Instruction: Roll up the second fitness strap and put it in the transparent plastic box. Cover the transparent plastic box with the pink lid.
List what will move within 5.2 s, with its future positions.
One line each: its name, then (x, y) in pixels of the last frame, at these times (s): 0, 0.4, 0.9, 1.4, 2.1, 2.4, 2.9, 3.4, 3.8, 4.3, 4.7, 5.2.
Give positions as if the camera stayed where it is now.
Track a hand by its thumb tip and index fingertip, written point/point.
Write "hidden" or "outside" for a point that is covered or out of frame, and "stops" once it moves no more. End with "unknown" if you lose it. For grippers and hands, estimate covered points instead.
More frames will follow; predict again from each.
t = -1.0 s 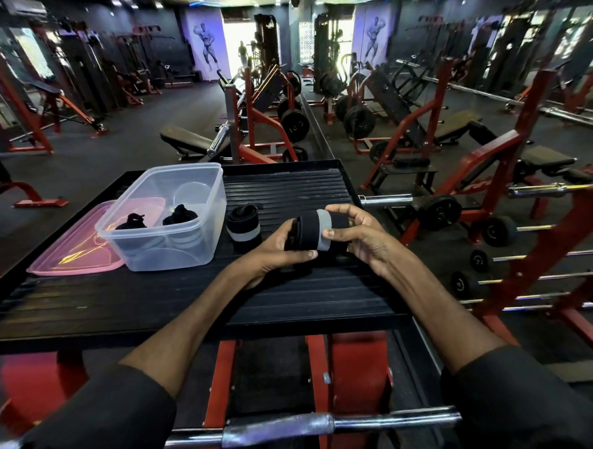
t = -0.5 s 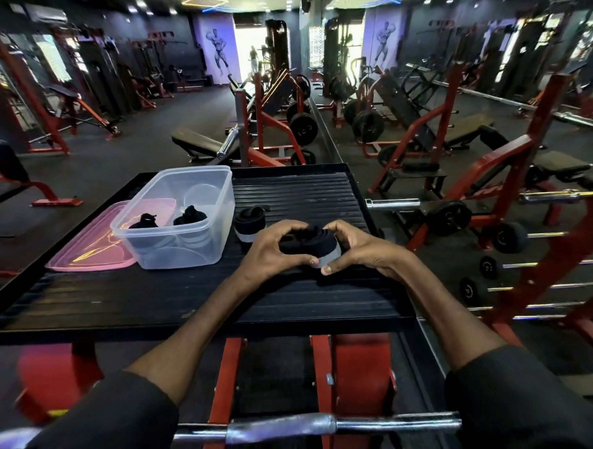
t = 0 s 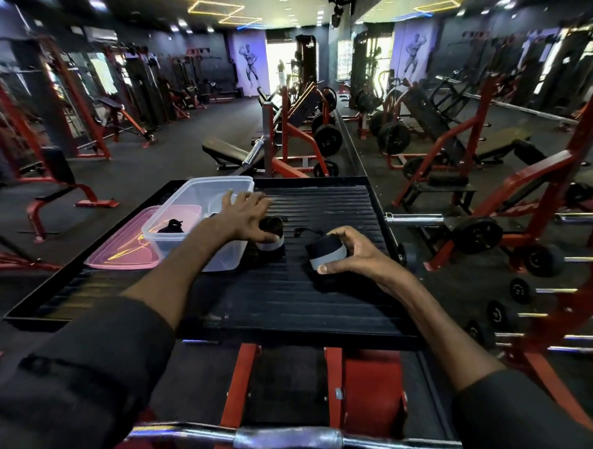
black and grey rolled fitness strap: (327, 253) (322, 230) (248, 178) (206, 193) (221, 220) (221, 220) (221, 220) (221, 220) (221, 220) hidden hidden hidden
black and grey rolled fitness strap: (270, 236) (278, 232) (204, 176) (180, 195) (183, 221) (183, 221) (183, 221) (183, 221) (183, 221) hidden hidden hidden
pink plastic lid: (137, 239) (137, 239) (137, 239) (137, 239) (137, 239) (127, 238) (133, 237) (85, 204) (78, 169) (182, 165) (197, 178) (214, 203)
left hand: (279, 237)/(268, 209) (280, 240)/(276, 219) (212, 186)/(208, 158) (189, 204)/(187, 186) (160, 187)/(167, 190) (91, 227)/(99, 226) (55, 240)/(67, 234) (23, 194)/(33, 183) (21, 151)/(19, 165) (121, 160)/(136, 152) (149, 176)/(163, 169) (181, 200)/(184, 199)
right hand: (321, 272)/(327, 244) (312, 247)/(326, 218) (244, 193)/(259, 166) (206, 211)/(214, 182) (172, 196)/(169, 189) (129, 256)/(133, 250) (131, 266)/(134, 259) (80, 156)/(81, 161) (83, 82)/(78, 84) (201, 166)/(210, 155) (205, 179)/(228, 162) (215, 194)/(228, 199)

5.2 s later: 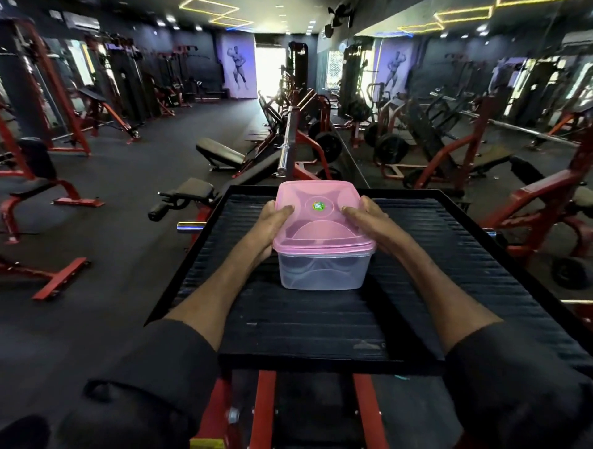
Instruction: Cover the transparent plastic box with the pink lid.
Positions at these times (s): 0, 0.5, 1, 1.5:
pink plastic lid: (321, 215) (327, 218) (352, 235) (346, 240)
transparent plastic box: (322, 252) (328, 256) (358, 278) (353, 281)
left hand: (294, 211)/(294, 210) (301, 211)/(297, 207) (334, 218)/(310, 213) (341, 211)/(321, 194)
right hand: (341, 207)/(347, 212) (349, 217)/(353, 210) (370, 219)/(377, 209) (360, 208)/(378, 191)

